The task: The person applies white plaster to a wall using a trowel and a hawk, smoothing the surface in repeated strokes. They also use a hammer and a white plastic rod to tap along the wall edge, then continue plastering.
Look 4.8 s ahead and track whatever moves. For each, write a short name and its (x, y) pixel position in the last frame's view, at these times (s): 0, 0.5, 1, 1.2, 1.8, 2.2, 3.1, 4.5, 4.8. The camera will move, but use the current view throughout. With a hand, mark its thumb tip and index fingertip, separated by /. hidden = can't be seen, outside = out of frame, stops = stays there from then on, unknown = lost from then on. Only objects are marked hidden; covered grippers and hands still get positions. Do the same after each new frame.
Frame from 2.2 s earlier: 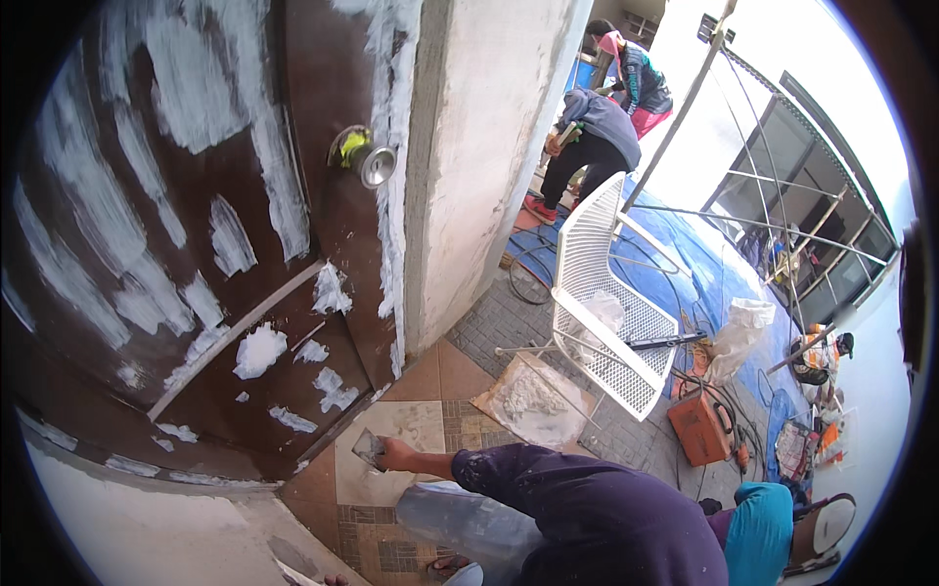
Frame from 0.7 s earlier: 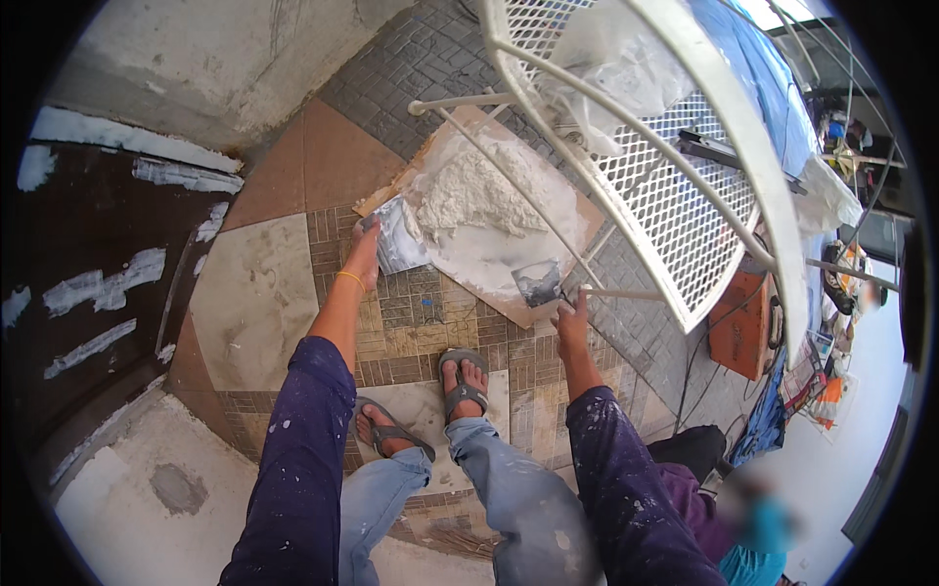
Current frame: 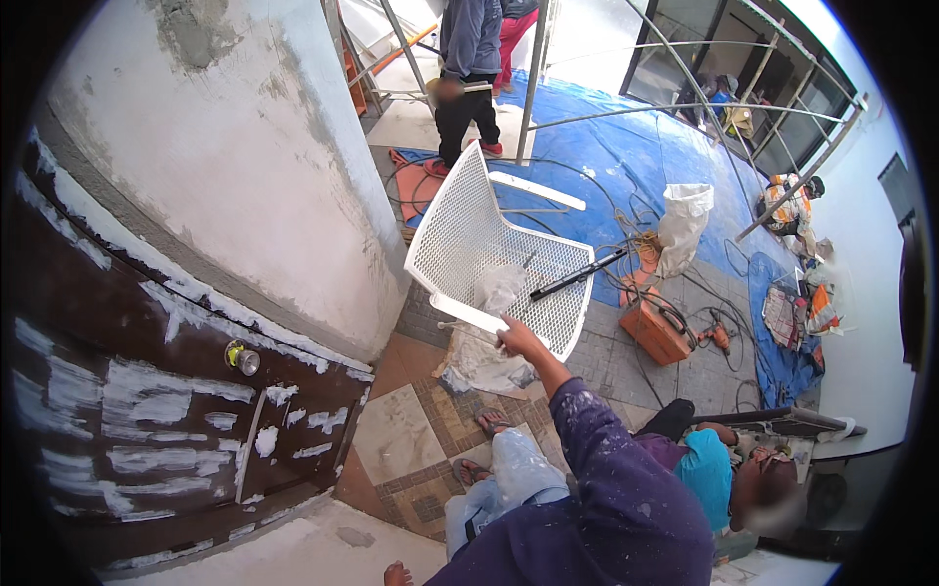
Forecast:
claw hammer with wooden handle: hidden hidden hidden hidden hidden (539, 106) (521, 163) (358, 495) (369, 497)
white plastic rod: (467, 89) (467, 89) (467, 89) (467, 89) (467, 89) (467, 89) (533, 123) (439, 496) (502, 490)
left hand: (398, 555)/(394, 555) (414, 555)/(406, 551) (425, 544)/(418, 541) (416, 547)/(411, 546) (433, 574)/(429, 572) (432, 571)/(425, 568) (408, 412)/(384, 390) (381, 508)/(377, 512) (407, 507)/(399, 506)
right hand: (500, 334)/(501, 314) (463, 160)/(473, 139) (481, 163)/(493, 145) (483, 149)/(496, 131) (522, 128)/(524, 131) (526, 140)/(547, 119) (503, 153)/(509, 156) (362, 495)/(360, 497) (368, 499)/(367, 497)

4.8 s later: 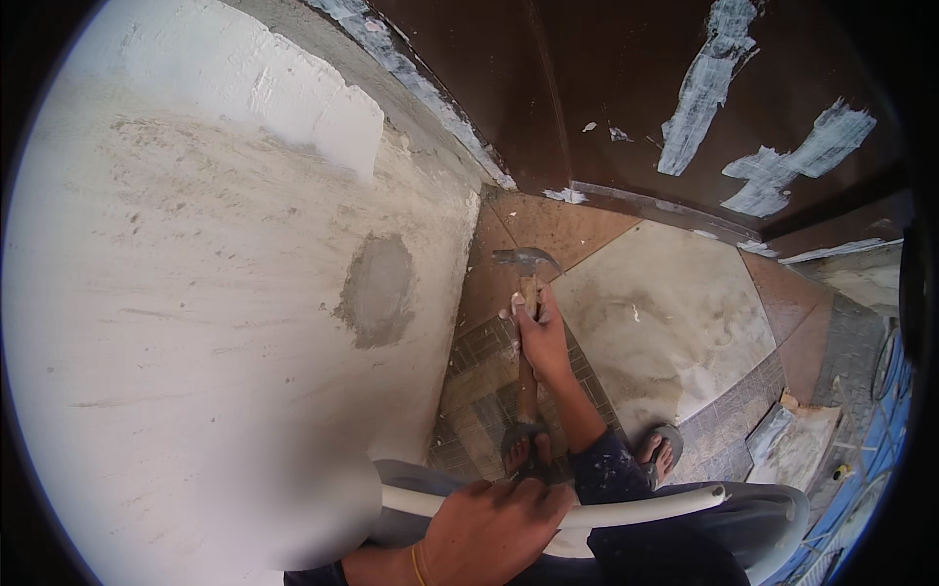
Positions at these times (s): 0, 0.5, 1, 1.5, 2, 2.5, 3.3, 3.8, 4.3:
claw hammer with wooden handle: (528, 303) (472, 257) (458, 185) (457, 202) (477, 211) (439, 188) (585, 317) (554, 289) (531, 244)
white plastic rod: (550, 517) (493, 487) (490, 495) (491, 501) (499, 499) (509, 496) (454, 305) (433, 269) (421, 260)
left hand: (554, 524)/(557, 502) (502, 499)/(495, 471) (490, 510)/(486, 475) (497, 509)/(484, 477) (501, 511)/(489, 473) (501, 514)/(482, 471) (495, 310)/(481, 295) (488, 269)/(470, 250) (499, 265)/(480, 245)
right hand: (516, 294)/(519, 288) (463, 259)/(467, 247) (460, 185)/(468, 182) (469, 172)/(455, 178) (471, 184)/(459, 197) (445, 162)/(441, 171) (591, 301)/(581, 301) (561, 282)/(553, 282) (538, 236)/(535, 233)

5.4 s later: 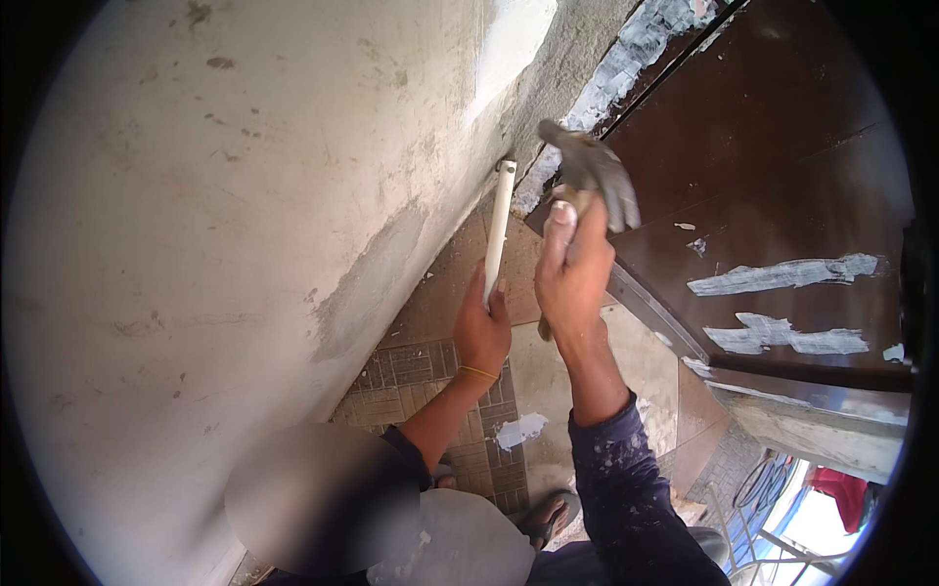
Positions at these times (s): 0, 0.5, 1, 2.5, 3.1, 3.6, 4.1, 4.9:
claw hammer with wooden handle: (575, 212) (565, 210) (602, 276) (600, 252) (600, 213) (577, 203) (528, 232) (592, 293)
white plastic rod: (491, 271) (493, 272) (493, 282) (493, 275) (500, 275) (497, 278) (490, 292) (476, 291)
right hand: (557, 202)/(561, 191) (556, 207)/(558, 201) (594, 274)/(590, 255) (581, 278)/(583, 269) (571, 219)/(575, 227) (551, 224)/(564, 227) (525, 243)/(539, 243) (578, 308)/(576, 309)

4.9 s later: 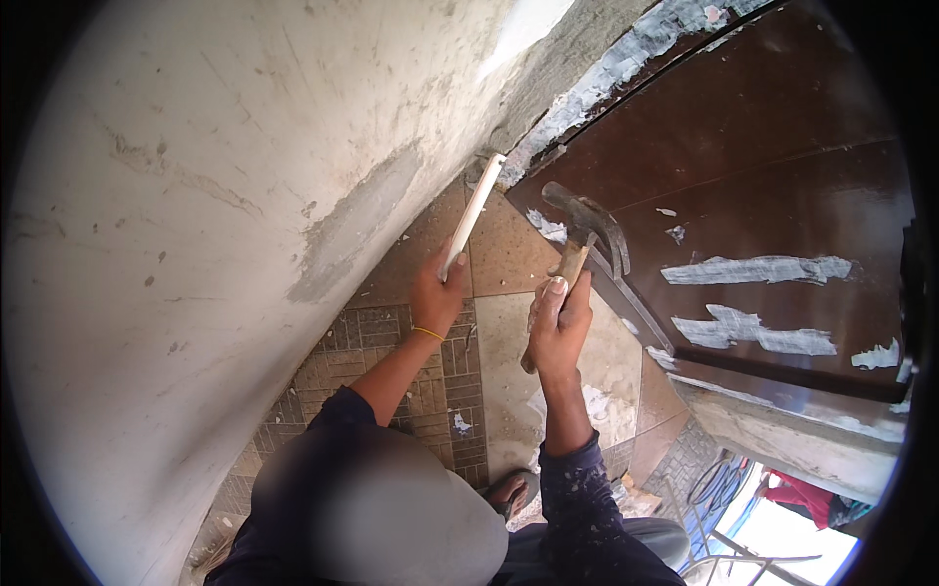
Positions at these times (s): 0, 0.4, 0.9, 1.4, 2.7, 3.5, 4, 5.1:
claw hammer with wooden handle: (569, 267) (557, 262) (543, 238) (519, 222) (512, 228) (598, 346) (547, 326) (540, 195)
white plastic rod: (450, 258) (441, 253) (426, 243) (420, 241) (419, 240) (447, 275) (400, 322) (374, 364)
left hand: (464, 257)/(453, 237) (452, 251)/(442, 234) (436, 250)/(428, 225) (428, 249)/(422, 223) (423, 248)/(422, 221) (453, 287)/(444, 261) (399, 340)/(391, 330) (372, 381)/(370, 380)
right hand: (555, 280)/(552, 282) (544, 274)/(545, 274) (528, 242)/(527, 246) (506, 228)/(507, 227) (496, 235)/(502, 239) (582, 347)/(571, 336) (534, 335)/(525, 337) (530, 213)/(544, 206)

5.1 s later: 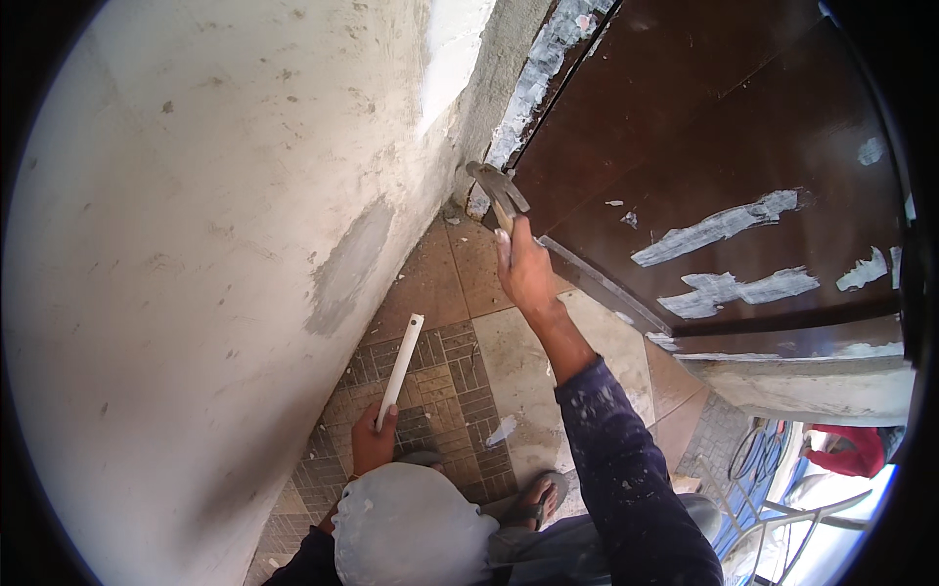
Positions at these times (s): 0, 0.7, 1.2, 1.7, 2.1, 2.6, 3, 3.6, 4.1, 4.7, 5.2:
claw hammer with wooden handle: (506, 217) (500, 217) (482, 246) (488, 203) (513, 307) outside hidden hidden hidden (737, 580) (742, 568)
white plastic rod: (392, 393) (390, 401) (390, 396) (391, 411) (376, 432) outside hidden hidden hidden (746, 576) (735, 560)
left hand: (392, 407)/(391, 408) (391, 413)/(392, 414) (389, 412)/(388, 413) (385, 435)/(380, 437) (360, 494)/(362, 504) outside unknown
right hand: (500, 235)/(512, 225) (492, 241)/(503, 228) (485, 256)/(497, 247) (491, 222)/(504, 212) (515, 330)/(525, 321) outside unknown

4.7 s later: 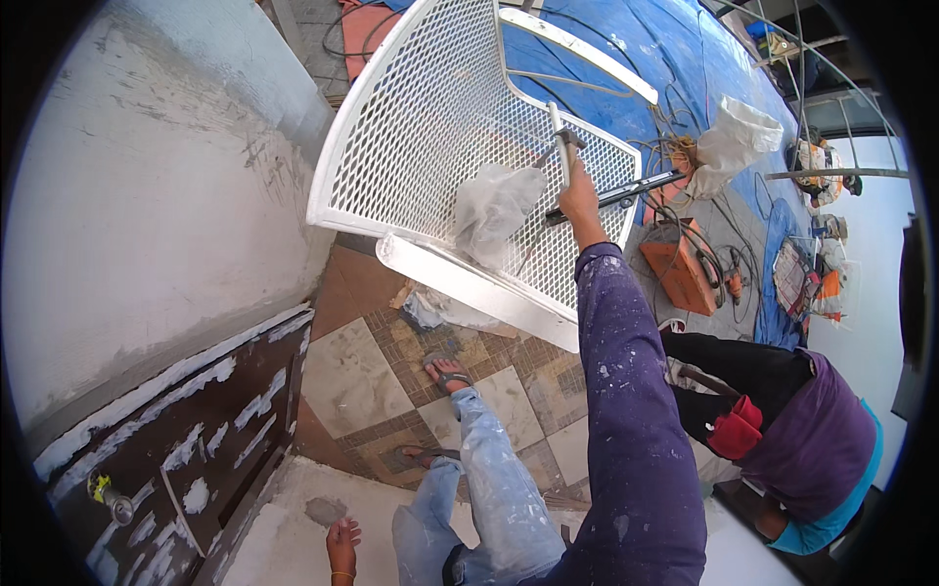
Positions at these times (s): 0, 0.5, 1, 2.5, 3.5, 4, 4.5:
wide metal plaster scraper (hawk): (424, 309) (424, 309) (420, 312) (384, 337) (440, 318) (436, 329) (442, 342)
small putty knife (trowel): hidden (488, 314) (513, 309) (448, 310) (470, 319) (477, 319) (477, 332)
claw hammer with wooden handle: (568, 161) (535, 180) stops
white plastic rod: (563, 154) (536, 163) (536, 163) hidden hidden hidden hidden
left hand: (342, 522)/(350, 521) (373, 445)/(374, 446) (416, 323)/(393, 307) (359, 329)/(373, 322) (424, 305)/(432, 296) (419, 314)/(426, 304) (425, 326)/(431, 315)
right hand: (567, 185)/(580, 157) (529, 194)/(537, 174) (514, 319)/(527, 308) (449, 309)/(445, 304) (478, 326)/(469, 319) (480, 324)/(473, 321) (475, 349)/(468, 322)

